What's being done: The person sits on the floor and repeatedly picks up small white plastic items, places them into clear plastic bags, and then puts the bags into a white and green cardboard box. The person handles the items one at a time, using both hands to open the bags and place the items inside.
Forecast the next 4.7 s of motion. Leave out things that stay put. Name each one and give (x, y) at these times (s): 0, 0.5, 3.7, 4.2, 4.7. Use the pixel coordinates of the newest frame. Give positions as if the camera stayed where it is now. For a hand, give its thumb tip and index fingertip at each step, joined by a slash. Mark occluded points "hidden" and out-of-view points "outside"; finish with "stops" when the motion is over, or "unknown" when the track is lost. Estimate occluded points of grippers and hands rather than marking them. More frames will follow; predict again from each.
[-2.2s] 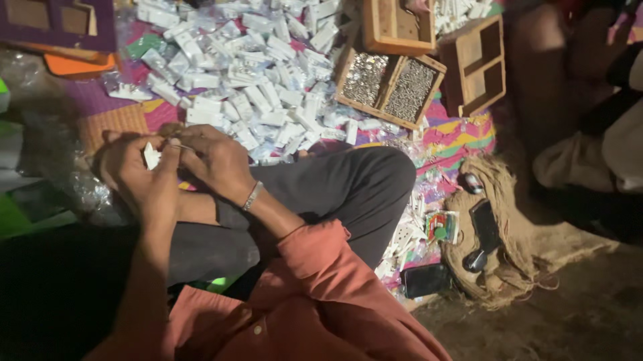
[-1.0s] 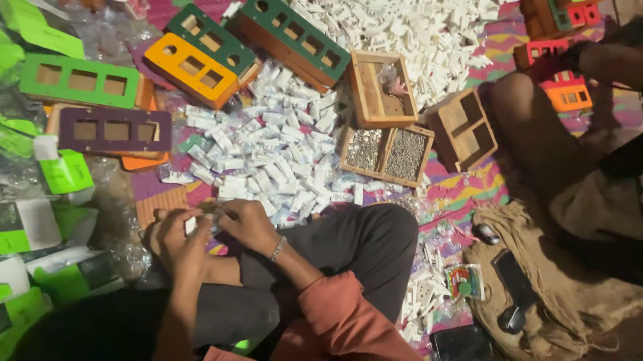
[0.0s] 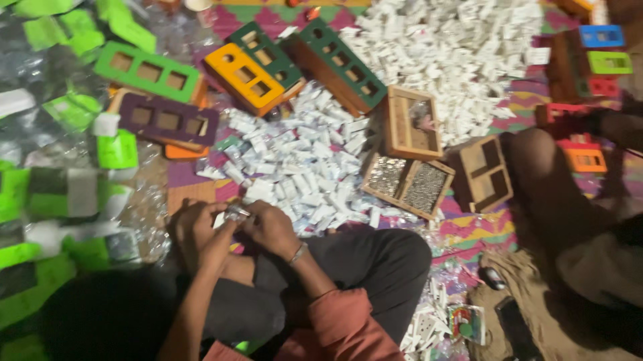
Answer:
right hand: (243, 223)/(246, 210) (267, 193)/(270, 194) (232, 221)/(233, 211) (200, 205)/(197, 178) (264, 164)/(259, 146)

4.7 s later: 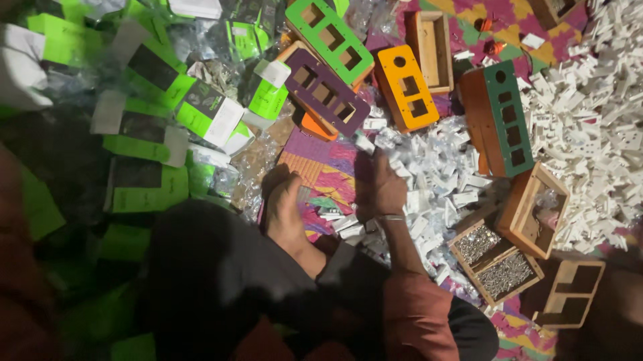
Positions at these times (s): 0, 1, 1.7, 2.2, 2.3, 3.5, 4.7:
left hand: (291, 191)/(293, 180) (292, 188)/(293, 182) (120, 49)/(87, 20) outside outside (293, 181)/(300, 125) (298, 136)/(282, 141)
right hand: (373, 168)/(380, 151) (332, 243)/(316, 228) (358, 173)/(365, 164) (355, 162)/(367, 153) (358, 169)/(368, 159) (333, 192)/(346, 159) (308, 203)/(309, 182)

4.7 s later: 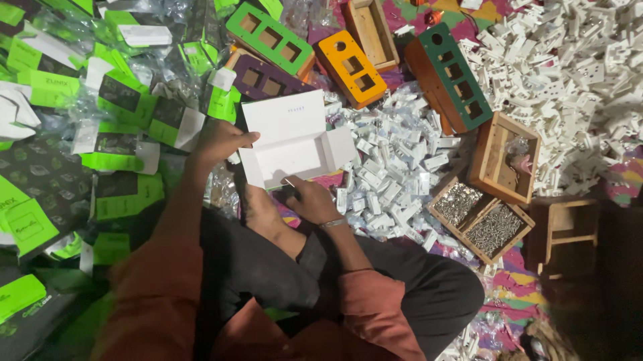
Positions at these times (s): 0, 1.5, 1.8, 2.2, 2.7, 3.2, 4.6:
small white plastic switch: hidden (339, 202) (474, 140) hidden hidden hidden hidden
small white plastic switch: hidden hidden hidden (322, 200) (304, 194) (309, 198) (308, 213)
left hand: (263, 136)/(252, 145) (316, 200)/(318, 198) (334, 217)/(330, 188) (320, 204)/(326, 189) (308, 192)/(307, 176) (297, 178)/(309, 189) (304, 190)/(312, 202)
right hand: (287, 197)/(283, 177) (336, 208)/(342, 198) (474, 179)/(472, 177) (344, 212)/(347, 202) (335, 208)/(329, 195) (325, 217)/(323, 204) (315, 219)/(316, 218)

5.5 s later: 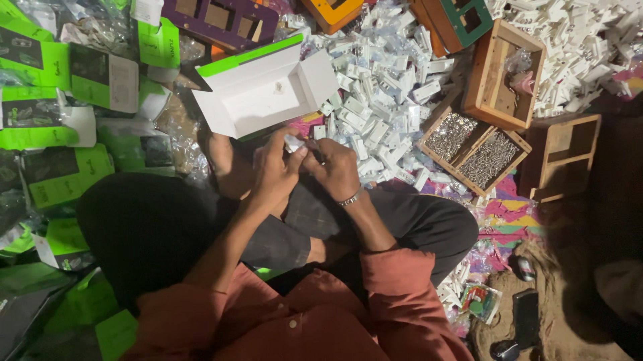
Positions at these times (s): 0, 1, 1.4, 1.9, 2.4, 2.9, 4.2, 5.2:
small screwdriver: (314, 150) (316, 148) (323, 136) (337, 110) (304, 146) (298, 139) (329, 128) (329, 130)
small white plastic switch: (293, 144) (300, 151) (302, 155) (265, 144) (286, 142) (287, 143) (307, 150) (308, 161)
left hand: (303, 149)/(294, 129) (293, 148)/(303, 137) (294, 137)/(301, 136) (275, 133)/(276, 129) (287, 139)/(284, 126) (288, 144)/(285, 131) (312, 163)/(315, 144) (312, 168)/(312, 130)
right hand: (309, 156)/(320, 153) (302, 158)/(307, 149) (313, 152)/(308, 145) (328, 131)/(321, 126) (292, 156)/(296, 155) (296, 159)/(300, 149) (314, 140)/(317, 143) (322, 132)/(321, 151)

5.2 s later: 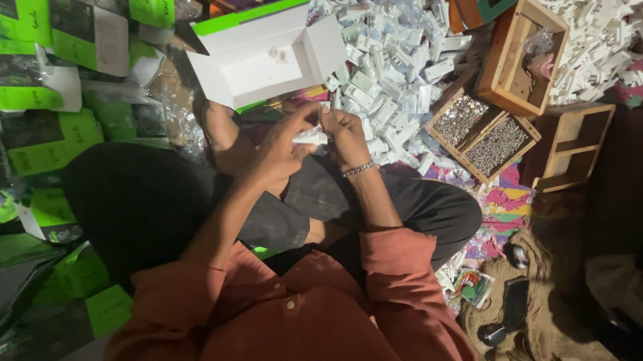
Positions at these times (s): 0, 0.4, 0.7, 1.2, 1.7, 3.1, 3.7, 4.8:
small screwdriver: (334, 106) (345, 113) (309, 128) (323, 145) hidden hidden (323, 112) (307, 133)
small white plastic switch: (310, 137) (320, 134) (279, 107) hidden hidden hidden hidden hidden
left hand: (314, 146)/(316, 104) (315, 140)/(321, 118) (292, 116)/(289, 101) (288, 116)/(305, 137) (301, 124)/(303, 133) (298, 127)/(298, 109) (295, 112)/(301, 102) (291, 119)/(300, 113)
right hand: (326, 108)/(323, 128) (332, 105)/(325, 120) (299, 157)/(303, 122) (327, 161)/(326, 155) (384, 116)/(382, 115) (319, 125)/(317, 109) (320, 127)/(320, 103) (312, 150)/(301, 142)

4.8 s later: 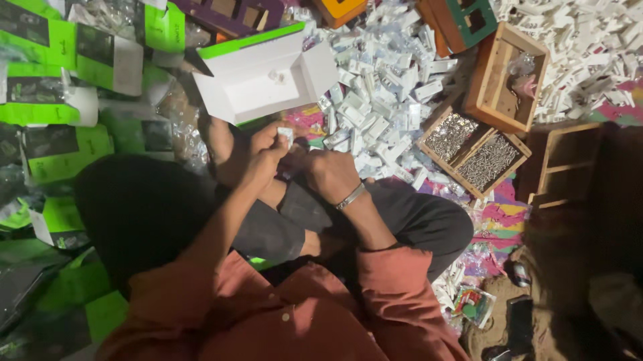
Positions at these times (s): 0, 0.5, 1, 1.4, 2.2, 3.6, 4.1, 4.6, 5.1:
small screwdriver: (304, 149) (309, 148) (312, 147) (315, 147) (305, 149) (299, 142) (310, 143) (320, 144) (313, 146)
small white plastic switch: (285, 136) (288, 139) (262, 98) (293, 134) (292, 138) (285, 128) (268, 110) (287, 130) (291, 128)
left hand: (290, 137)/(298, 131) (286, 136)/(296, 131) (263, 101)/(275, 94) (288, 129)/(302, 119) (293, 133)/(307, 131) (281, 124)/(290, 119) (252, 99)/(263, 93) (275, 116)/(289, 114) (291, 127)/(294, 116)
right hand: (309, 165)/(298, 159) (309, 157)/(307, 151) (299, 179)/(296, 171) (303, 146)/(304, 143) (299, 154)/(309, 154) (293, 144)/(297, 135) (290, 151)/(291, 146) (299, 148)/(296, 146) (305, 144)/(310, 146)

